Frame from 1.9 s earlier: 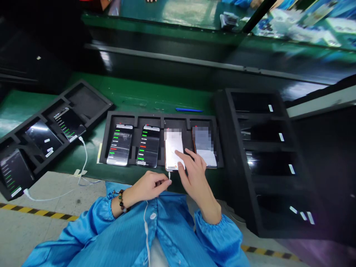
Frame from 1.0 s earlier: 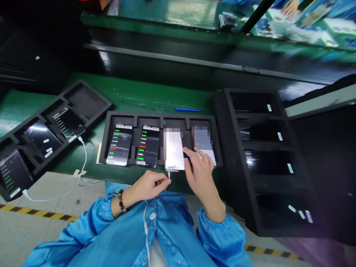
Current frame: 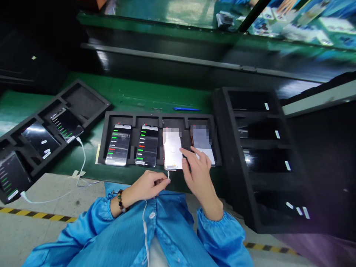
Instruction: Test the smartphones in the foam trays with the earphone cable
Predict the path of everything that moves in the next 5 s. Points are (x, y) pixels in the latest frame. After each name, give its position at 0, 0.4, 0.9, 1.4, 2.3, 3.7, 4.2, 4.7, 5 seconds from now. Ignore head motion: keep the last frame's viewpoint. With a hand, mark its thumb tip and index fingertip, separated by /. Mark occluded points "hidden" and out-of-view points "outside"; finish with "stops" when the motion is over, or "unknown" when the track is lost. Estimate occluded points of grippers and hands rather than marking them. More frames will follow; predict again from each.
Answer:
white earphone cable: (145, 211) (145, 212) (145, 212) (144, 212) (152, 208) (169, 201) (163, 204) (159, 206) (158, 208)
left hand: (171, 181)/(166, 190) (173, 180)/(167, 188) (173, 177)/(165, 187) (174, 175)/(167, 186) (176, 173)/(175, 177) (175, 167)/(174, 166) (170, 169)/(168, 171) (173, 169)/(171, 176) (173, 169)/(172, 178)
right hand: (182, 161)/(175, 151) (189, 159)/(184, 149) (191, 157)/(185, 146) (184, 133)/(179, 126) (175, 131)/(170, 126) (217, 179)/(212, 169) (217, 177)/(211, 170) (184, 172)/(179, 165) (182, 172)/(175, 166)

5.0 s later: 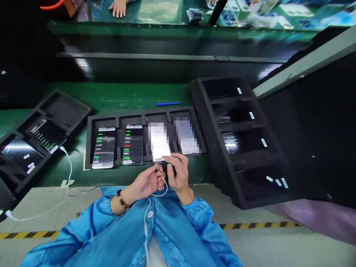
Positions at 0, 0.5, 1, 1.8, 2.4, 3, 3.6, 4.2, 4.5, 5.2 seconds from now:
left hand: (160, 164)/(160, 172) (161, 165)/(161, 171) (159, 165)/(161, 171) (158, 167)/(163, 173) (159, 165)/(164, 171) (160, 162)/(166, 167) (159, 164)/(165, 169) stops
right hand: (169, 165)/(162, 160) (173, 164)/(166, 159) (172, 161)/(166, 155) (155, 122)/(153, 123) (155, 122)/(154, 123) (152, 132)/(153, 123) (155, 130)/(154, 123) (165, 133)/(163, 124) (164, 140)/(165, 128) (166, 151)/(170, 136)

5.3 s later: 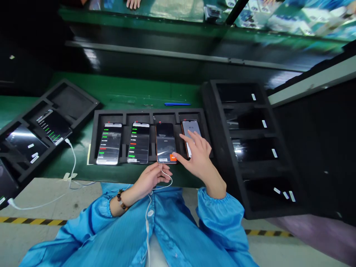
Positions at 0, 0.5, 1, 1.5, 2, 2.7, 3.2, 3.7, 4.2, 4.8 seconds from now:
white earphone cable: (150, 200) (153, 203) (153, 205) (155, 208) (156, 209) (156, 205) (156, 206) (154, 206) stops
black foam tray with four smartphones: (152, 136) (152, 137) (141, 141) stops
left hand: (165, 165)/(168, 170) (165, 165)/(160, 175) (180, 178)/(179, 183) (183, 175)/(179, 182) (185, 173)/(183, 178) (186, 175)/(184, 181) stops
right hand: (174, 151)/(180, 136) (201, 146)/(200, 138) (201, 142)/(197, 136) (193, 130)/(185, 126) (193, 130)/(184, 130) (192, 129)/(184, 130) (193, 129)/(184, 131) (193, 130)/(184, 132) (183, 150)/(187, 136) (193, 150)/(194, 137)

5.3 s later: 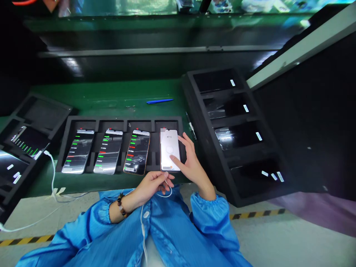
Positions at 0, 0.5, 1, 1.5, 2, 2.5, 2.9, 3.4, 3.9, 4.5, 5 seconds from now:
right hand: (173, 155)/(177, 137) (177, 154)/(180, 138) (177, 157)/(181, 139) (176, 159)/(179, 140) (170, 164)/(176, 142) (170, 160)/(169, 147) (174, 156)/(173, 143) (169, 157)/(163, 148) (179, 154)/(170, 150) (173, 157)/(165, 153) (179, 154)/(170, 148)

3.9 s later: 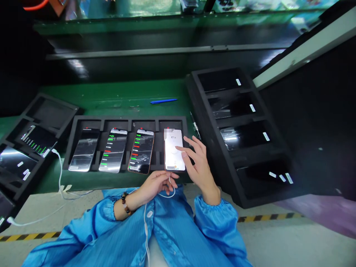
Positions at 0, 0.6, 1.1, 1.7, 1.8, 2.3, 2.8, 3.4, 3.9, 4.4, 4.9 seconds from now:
white earphone cable: (145, 208) (145, 208) (145, 208) (145, 208) (145, 208) (145, 208) (145, 208) (145, 208) (145, 208) (146, 210) (127, 190)
left hand: (173, 173)/(178, 179) (174, 173)/(178, 179) (174, 173)/(178, 179) (174, 173)/(178, 179) (174, 174)/(178, 179) (173, 173)/(179, 178) (174, 173)/(178, 179) (174, 173)/(179, 179) (174, 173)/(178, 179) (173, 173)/(169, 190) (57, 161)/(65, 161)
right hand: (183, 153)/(175, 149) (178, 157)/(169, 153) (183, 153)/(174, 148) (175, 162)/(177, 143) (174, 167)/(177, 144) (176, 159)/(174, 146) (173, 160)/(169, 147) (183, 154)/(182, 140) (183, 158)/(184, 141) (182, 127)/(176, 121) (189, 143)/(187, 145)

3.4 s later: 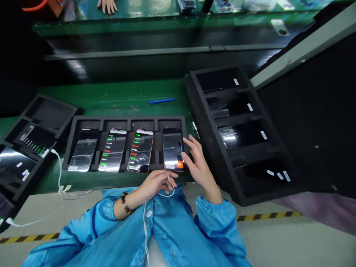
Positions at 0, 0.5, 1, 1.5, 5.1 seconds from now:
white earphone cable: (145, 208) (145, 208) (145, 210) (126, 190) (142, 223)
black foam tray with four smartphones: (128, 144) (128, 144) (129, 144) (133, 149) hidden
left hand: (173, 173)/(178, 178) (173, 172)/(177, 178) (172, 172)/(169, 189) (56, 162)/(64, 161) (173, 207)/(183, 213)
right hand: (182, 153)/(181, 139) (182, 158)/(183, 141) (181, 127)/(174, 120) (188, 142)/(186, 144) unknown

